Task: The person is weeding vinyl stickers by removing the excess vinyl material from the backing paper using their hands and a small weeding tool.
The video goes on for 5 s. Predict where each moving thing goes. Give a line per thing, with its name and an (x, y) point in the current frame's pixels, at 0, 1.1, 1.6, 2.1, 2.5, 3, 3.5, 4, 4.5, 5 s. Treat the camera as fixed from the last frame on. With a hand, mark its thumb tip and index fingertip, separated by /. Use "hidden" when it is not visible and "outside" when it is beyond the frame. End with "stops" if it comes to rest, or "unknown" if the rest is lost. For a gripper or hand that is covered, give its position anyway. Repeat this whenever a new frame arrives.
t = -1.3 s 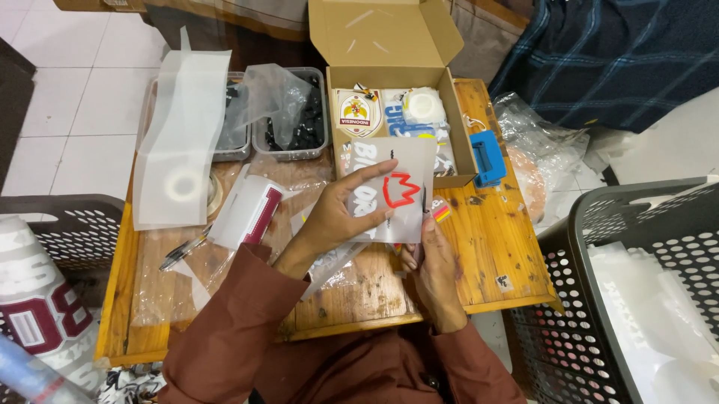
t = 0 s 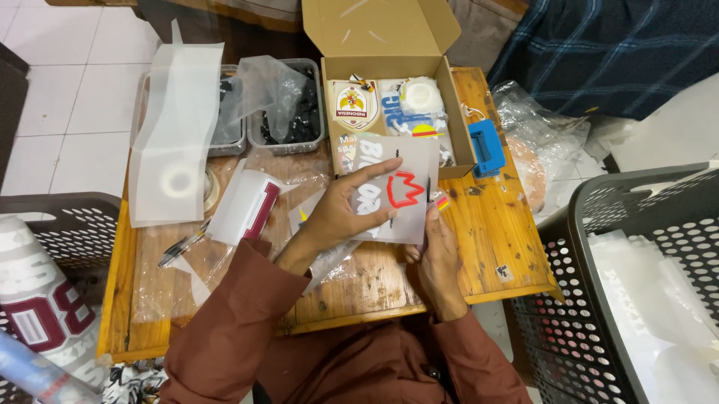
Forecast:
sticker sheet with red crown and white lettering: (393, 190) (401, 199) (403, 201) (404, 204) (407, 207) (409, 209) (408, 210) (393, 193) (367, 167) (351, 154)
pink-handled snips: (428, 213) (444, 204) (453, 196) (458, 192) (461, 192) (464, 191) (466, 192) (491, 211) (496, 214) (486, 206)
thin translucent offcut strip: hidden hidden hidden hidden hidden hidden hidden (451, 158) (451, 158) (428, 138)
left hand: (393, 214)/(399, 160) (401, 224)/(407, 169) (403, 227)/(412, 172) (405, 230)/(414, 174) (406, 232)/(417, 178) (407, 234)/(419, 182) (406, 232)/(417, 181) (395, 217)/(400, 164) (374, 194)/(368, 138) (360, 179)/(349, 122)
right hand: (438, 210)/(412, 216) (452, 199)/(419, 202) (452, 197)/(424, 190) (460, 193)/(428, 196) (463, 191)/(426, 196) (465, 189)/(426, 191) (460, 190)/(424, 190) (479, 207)/(485, 197) (479, 200)/(489, 190) (421, 138)/(446, 168)

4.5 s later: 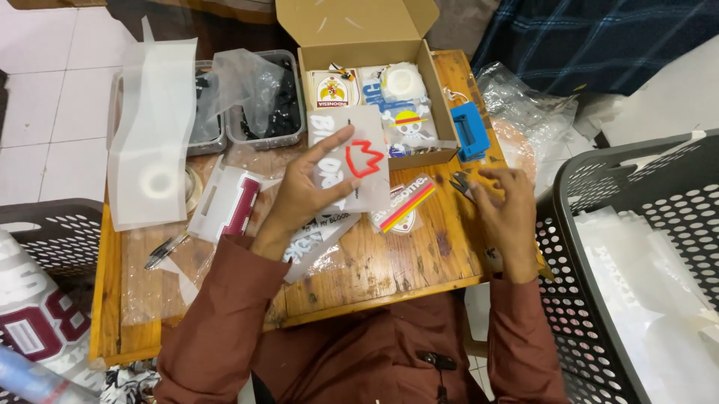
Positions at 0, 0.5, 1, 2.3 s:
sticker sheet with red crown and white lettering: (349, 158) (332, 146) (333, 146) (355, 165)
pink-handled snips: (476, 198) (463, 190) stops
thin translucent offcut strip: (437, 145) (412, 125) (474, 43) (456, 92)
left hand: (358, 185)/(349, 128) (343, 171)/(328, 113) (343, 168)/(331, 116) (357, 190)/(361, 140)
right hand: (467, 185)/(476, 174) (405, 125)/(433, 155) (486, 56)/(474, 60) (372, 138)/(377, 118)

